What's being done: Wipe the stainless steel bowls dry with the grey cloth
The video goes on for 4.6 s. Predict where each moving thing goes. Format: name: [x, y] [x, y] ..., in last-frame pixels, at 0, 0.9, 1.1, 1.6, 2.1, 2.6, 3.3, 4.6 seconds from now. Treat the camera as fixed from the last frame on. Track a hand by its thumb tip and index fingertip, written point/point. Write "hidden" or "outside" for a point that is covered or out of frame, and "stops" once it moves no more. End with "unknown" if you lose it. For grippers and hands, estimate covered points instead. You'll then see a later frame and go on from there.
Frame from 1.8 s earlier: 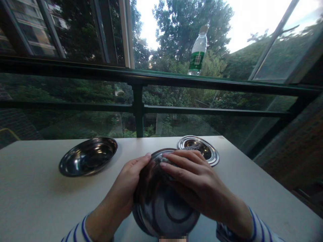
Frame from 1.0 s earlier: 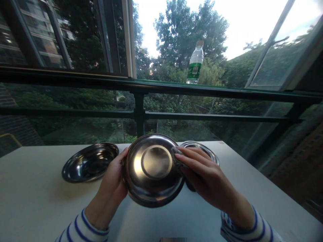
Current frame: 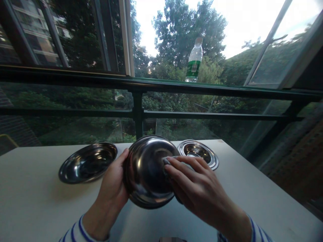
stainless steel bowl: [153, 171] [154, 175] [151, 181] [140, 204] [144, 211] [143, 212] [144, 209] [145, 207]
grey cloth: [168, 163] [168, 163] [161, 172] [154, 190] [151, 193] [152, 193] [147, 184] [147, 183]
left hand: [130, 151]/[139, 146] [133, 155]/[141, 151] [129, 162]/[136, 159] [118, 187]/[123, 183] [121, 191]/[129, 185] stops
right hand: [171, 180]/[162, 170] [173, 176]/[165, 166] [166, 188]/[158, 177] [151, 214]/[141, 205] [144, 215]/[135, 208] [143, 214]/[137, 205] [148, 203]/[142, 193] [147, 205]/[141, 194]

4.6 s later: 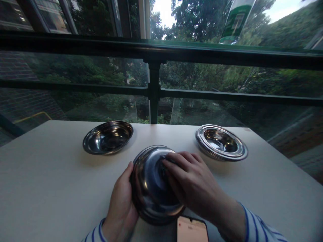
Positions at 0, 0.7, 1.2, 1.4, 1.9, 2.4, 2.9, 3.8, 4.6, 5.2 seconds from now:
stainless steel bowl: [160, 184] [160, 185] [155, 180] [152, 179] [154, 180] [154, 181] [155, 184] [151, 180] [154, 182] [160, 184]
grey cloth: [165, 163] [168, 171] [162, 179] [163, 178] [166, 174] [165, 179] [166, 169] [175, 165] [176, 162] [170, 152]
left hand: [137, 166]/[144, 163] [135, 165]/[141, 162] [132, 163]/[139, 160] [131, 163]/[139, 160] [131, 163]/[139, 160] [130, 163]/[139, 158] [132, 164]/[140, 159] [132, 163]/[141, 160] [134, 163]/[142, 160] [140, 164]/[147, 157]
right hand: [165, 184]/[158, 172] [165, 198]/[160, 190] [166, 202]/[156, 195] [167, 200]/[158, 194] [170, 201]/[160, 194] [172, 199]/[162, 193] [174, 187]/[166, 179] [177, 178]/[170, 172] [177, 174]/[170, 167] [173, 176]/[164, 157]

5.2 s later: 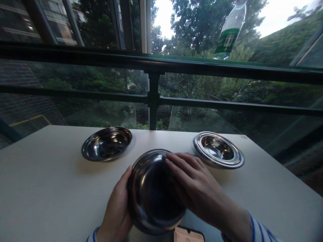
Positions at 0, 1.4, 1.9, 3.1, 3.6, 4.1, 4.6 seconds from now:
stainless steel bowl: [157, 192] [151, 181] [149, 180] [147, 178] [146, 178] [149, 182] [147, 180]
grey cloth: [168, 159] [165, 174] [164, 176] [167, 173] [168, 174] [167, 164] [165, 177]
left hand: [138, 170]/[145, 164] [129, 164]/[135, 159] [125, 164]/[133, 157] [123, 163]/[132, 156] [121, 163]/[130, 156] [124, 163]/[133, 158] [125, 164]/[133, 157]
right hand: [171, 183]/[162, 164] [166, 199]/[155, 187] [167, 201]/[156, 188] [173, 199]/[162, 187] [176, 196]/[164, 185] [176, 189]/[164, 177] [174, 193]/[161, 182]

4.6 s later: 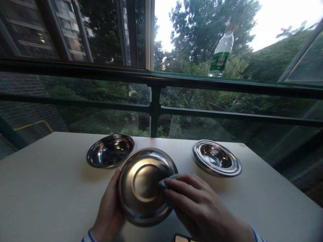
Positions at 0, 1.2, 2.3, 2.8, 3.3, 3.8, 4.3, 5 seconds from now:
stainless steel bowl: [148, 187] [156, 193] [160, 192] [164, 195] [163, 191] [164, 193] [162, 193] [156, 191]
grey cloth: [166, 183] [171, 167] [177, 159] [181, 179] [169, 184] [173, 169] [171, 161] [161, 183]
left hand: [127, 170]/[135, 164] [132, 171]/[140, 166] [137, 172]/[144, 167] [142, 173]/[151, 170] [140, 173]/[146, 172] [140, 171]/[149, 170] [139, 173]/[148, 168] [135, 174]/[143, 171]
right hand: [175, 199]/[163, 188] [180, 185]/[171, 172] [178, 175]/[168, 163] [161, 198]/[151, 186] [149, 215]/[140, 204] [156, 194]/[149, 178] [177, 175]/[167, 160] [160, 211]/[147, 198]

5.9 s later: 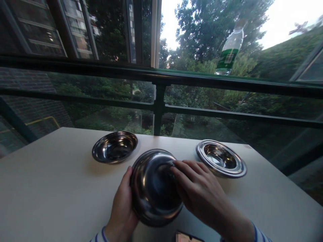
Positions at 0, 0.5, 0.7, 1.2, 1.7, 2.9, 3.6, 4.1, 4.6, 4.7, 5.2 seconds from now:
stainless steel bowl: [158, 188] [160, 190] [163, 192] [161, 191] [159, 191] [160, 192] [164, 196] [165, 197] [166, 196] [167, 194] [161, 190]
grey cloth: [172, 165] [170, 169] [173, 162] [173, 163] [174, 167] [167, 173] [168, 163] [191, 184] [181, 185] [180, 186] [179, 181]
left hand: [139, 168]/[148, 165] [140, 169]/[148, 167] [142, 169]/[149, 168] [141, 170]/[148, 168] [141, 170]/[149, 168] [142, 170]/[149, 168] [146, 173]/[154, 169] [145, 173]/[152, 169] [146, 174]/[154, 173] [147, 173]/[155, 173] [143, 170]/[150, 170]
right hand: [176, 179]/[167, 169] [176, 182]/[167, 171] [180, 177]/[170, 166] [178, 178]/[170, 168] [179, 178]/[170, 169] [170, 192]/[160, 179] [169, 187]/[161, 168] [162, 199]/[152, 181] [151, 216]/[143, 199] [149, 220]/[142, 203] [140, 209]/[135, 195]

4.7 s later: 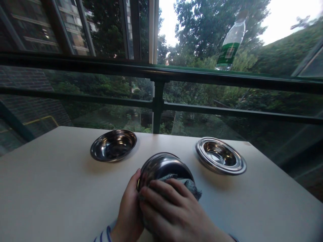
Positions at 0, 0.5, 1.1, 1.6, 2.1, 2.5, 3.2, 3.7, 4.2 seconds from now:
stainless steel bowl: [167, 192] [160, 189] [159, 188] [156, 189] [156, 188] [159, 192] [149, 184] [149, 186] [150, 189]
grey cloth: [179, 184] [178, 179] [164, 175] [171, 177] [162, 155] [164, 157] [176, 195] [174, 191] [158, 196]
left hand: [146, 172]/[154, 172] [142, 168]/[149, 169] [140, 167]/[148, 169] [137, 169]/[145, 170] [137, 167]/[148, 168] [140, 167]/[151, 165] [131, 167]/[140, 163] [132, 167]/[140, 165] [134, 168]/[141, 166]
right hand: [148, 219]/[141, 202] [139, 208]/[134, 194] [141, 212]/[133, 194] [136, 204]/[127, 188] [163, 157]/[156, 151] [165, 160]/[156, 152] [155, 231]/[141, 229] [159, 225]/[148, 213] [159, 219]/[148, 200]

